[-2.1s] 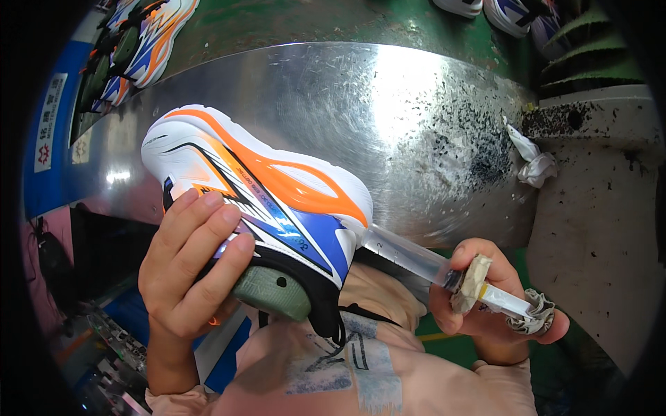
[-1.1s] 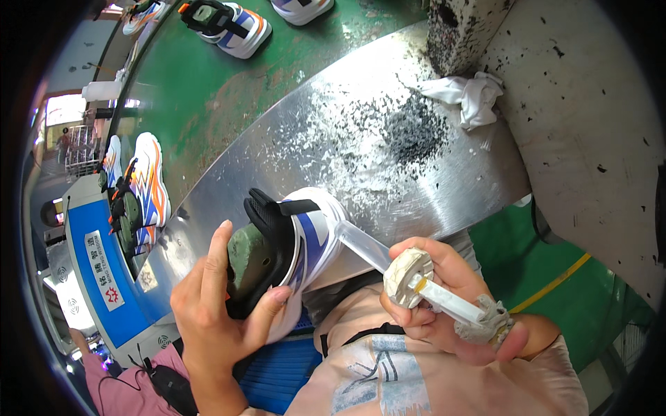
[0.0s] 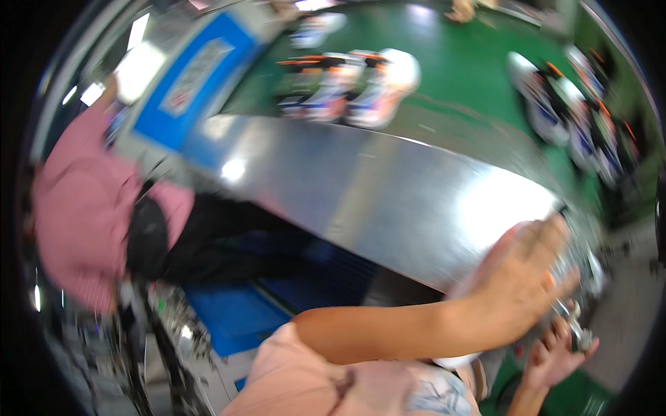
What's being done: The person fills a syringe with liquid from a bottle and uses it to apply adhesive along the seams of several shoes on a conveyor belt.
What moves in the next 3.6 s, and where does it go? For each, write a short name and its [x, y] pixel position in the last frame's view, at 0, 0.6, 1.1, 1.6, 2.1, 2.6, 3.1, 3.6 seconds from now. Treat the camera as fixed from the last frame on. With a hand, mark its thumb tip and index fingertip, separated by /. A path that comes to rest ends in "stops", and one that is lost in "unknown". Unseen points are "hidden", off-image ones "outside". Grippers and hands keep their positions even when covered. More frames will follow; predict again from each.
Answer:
clear syringe with taped grip: [567, 317] [532, 207] [478, 286] [537, 336] [542, 344] [524, 336] [529, 339] [514, 248]
white, orange and blue sneaker: [494, 286] [416, 264] [408, 284] [415, 287] [435, 274] [459, 246] [463, 228] [473, 225]
left hand: [525, 300]/[547, 265] [423, 288]/[420, 281] [385, 308]/[382, 308] [381, 300]/[377, 289] [404, 289]/[402, 248] [420, 252]/[433, 195] [426, 210]/[431, 173] [448, 205]/[427, 175]
right hand: [591, 337]/[566, 300] [579, 165]/[504, 205] [616, 263]/[469, 274] unknown

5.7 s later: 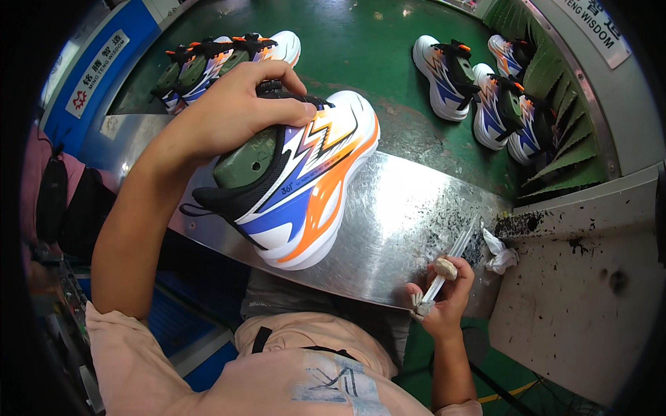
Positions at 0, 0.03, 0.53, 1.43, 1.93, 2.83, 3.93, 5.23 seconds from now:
clear syringe with taped grip: [445, 268] [445, 268] [427, 271] [416, 249] [411, 257] [474, 297] [456, 291] [215, 150]
white, orange and blue sneaker: [297, 177] [297, 174] [407, 61] [409, 75] stops
white, orange and blue sneaker: [262, 54] [262, 54] [262, 54] [262, 54] [306, 97] [291, 198] [277, 231] [196, 206]
left hand: [307, 112]/[302, 100] [309, 110]/[303, 99] [406, 70]/[410, 51] [329, 112]/[325, 74] [327, 155]/[318, 112] [262, 216]/[306, 180] [252, 258]/[273, 239] [279, 315]/[288, 297]
right hand: [402, 291]/[445, 259] [402, 291]/[444, 259] [407, 278]/[437, 253] [390, 264]/[428, 229] [369, 301]/[422, 236] [482, 356]/[468, 271] [427, 340]/[461, 272] [200, 41]/[218, 138]

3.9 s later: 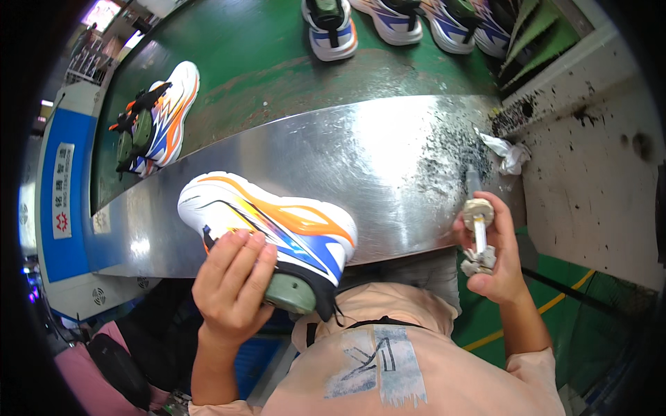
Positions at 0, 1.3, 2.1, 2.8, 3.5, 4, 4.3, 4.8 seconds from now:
clear syringe with taped grip: [478, 216] [175, 200] [295, 250] [416, 290] [446, 254] [465, 249] [435, 283] [458, 217]
white, orange and blue sneaker: [273, 237] [253, 242] [253, 242] [274, 249] [317, 214] [369, 226] [368, 236] [333, 231]
left hand: [261, 275]/[270, 248] [311, 317]/[310, 296] [304, 309]/[308, 297] [293, 293]/[294, 279] [299, 254]/[301, 192] [345, 218]/[321, 161] [347, 183]/[306, 159] [373, 257]/[379, 200]
right hand: [466, 282]/[475, 192] [93, 133]/[175, 186] [373, 310]/[295, 232] [464, 302]/[396, 273] [520, 256]/[406, 245] [535, 268]/[420, 232] [477, 358]/[406, 253] [522, 213]/[447, 203]

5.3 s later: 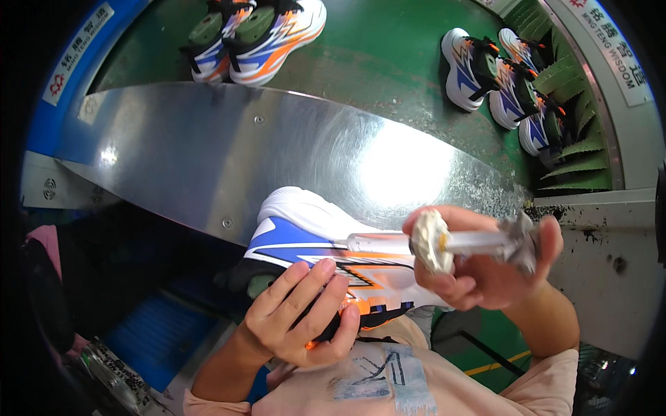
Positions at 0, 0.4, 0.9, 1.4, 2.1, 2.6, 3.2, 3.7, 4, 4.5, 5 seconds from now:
clear syringe with taped grip: [432, 243] [482, 296] [510, 315] [509, 319] [472, 321] [501, 261] [479, 246] [462, 241] [489, 268] [516, 279] [501, 275]
white, orange and blue sneaker: [333, 260] [341, 277] [355, 269] [384, 253] [416, 216] [427, 63] [457, 62] stops
white, orange and blue sneaker: [276, 40] [276, 40] [276, 40] [276, 40] [276, 40] [276, 40] [276, 40] [276, 40] [300, 81] [426, 200] [410, 225]
left hand: [343, 309]/[347, 309] [328, 318]/[331, 320] [319, 303]/[321, 293] [344, 285]/[361, 247] [378, 223]/[387, 154] [397, 48]/[394, 21] [383, 27]/[383, 9] [241, 28]/[235, 19] [244, 88]/[238, 66] [371, 231]/[444, 135] [371, 251]/[422, 222]
right hand: [567, 196]/[401, 228] [595, 287]/[459, 280] [576, 329]/[485, 304] [567, 351]/[492, 302] [489, 388]/[464, 305] [470, 317]/[502, 248] [448, 280]/[486, 227] [431, 268]/[474, 220] [461, 304]/[493, 251] [518, 312]/[507, 256] [482, 314]/[498, 257]

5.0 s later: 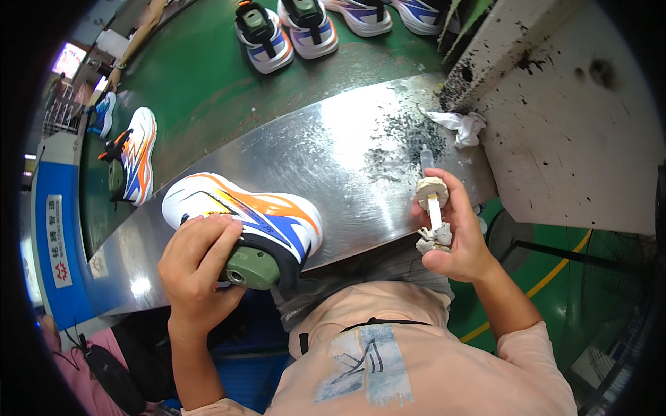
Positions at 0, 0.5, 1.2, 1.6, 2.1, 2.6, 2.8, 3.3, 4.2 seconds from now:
clear syringe with taped grip: [432, 196] [441, 188] [437, 181] [428, 186] [170, 196] [148, 209] [145, 213] [219, 229] [378, 275]
white, orange and blue sneaker: [248, 229] [231, 224] [246, 253] [248, 259] [280, 240] [324, 220] [323, 222] [288, 236] [246, 250]
left hand: [241, 265]/[239, 226] [242, 262]/[239, 223] [258, 298]/[258, 289] [258, 304]/[260, 298] [275, 312]/[275, 300] [281, 321]/[277, 301] [277, 321]/[273, 302] [268, 317]/[272, 304] [257, 298]/[252, 280]
right hand: [419, 260]/[427, 174] [424, 255]/[438, 165] [428, 254]/[439, 154] [412, 246]/[431, 164] unknown

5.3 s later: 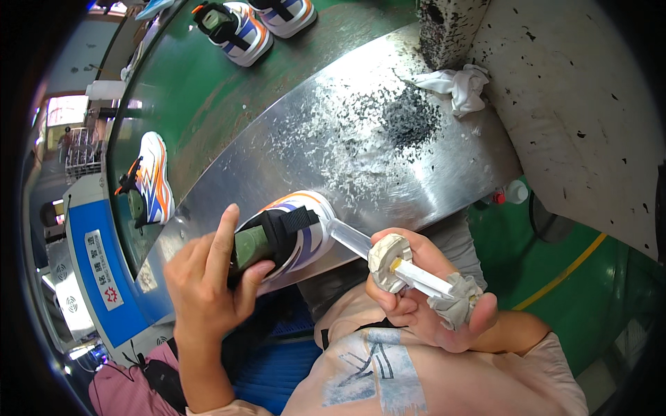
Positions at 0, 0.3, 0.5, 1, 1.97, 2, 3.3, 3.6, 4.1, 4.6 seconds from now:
clear syringe with taped grip: [392, 263] [394, 269] [377, 296] [431, 194] [214, 314] [217, 314] [354, 271] [356, 291] [374, 160] [262, 172]
white, orange and blue sneaker: [281, 237] [290, 246] [293, 253] [261, 272] [250, 294] [251, 294] [258, 238] [243, 227] [201, 200] [208, 197]
left hand: [266, 264]/[231, 205] [264, 227]/[228, 203] [256, 209]/[233, 206] [331, 297]/[294, 241] [266, 333]/[259, 337] [267, 333]/[259, 337] [233, 274]/[201, 238] [214, 257]/[197, 213] [175, 207]/[157, 186] [175, 202]/[161, 188]
right hand: [501, 290]/[363, 244] [501, 338]/[368, 237] [455, 394]/[357, 258] [520, 169]/[407, 180] [118, 349]/[252, 284] [120, 356]/[257, 285] [439, 368]/[355, 234] [411, 392]/[348, 255] [352, 269]/[385, 113] [248, 220]/[255, 151]

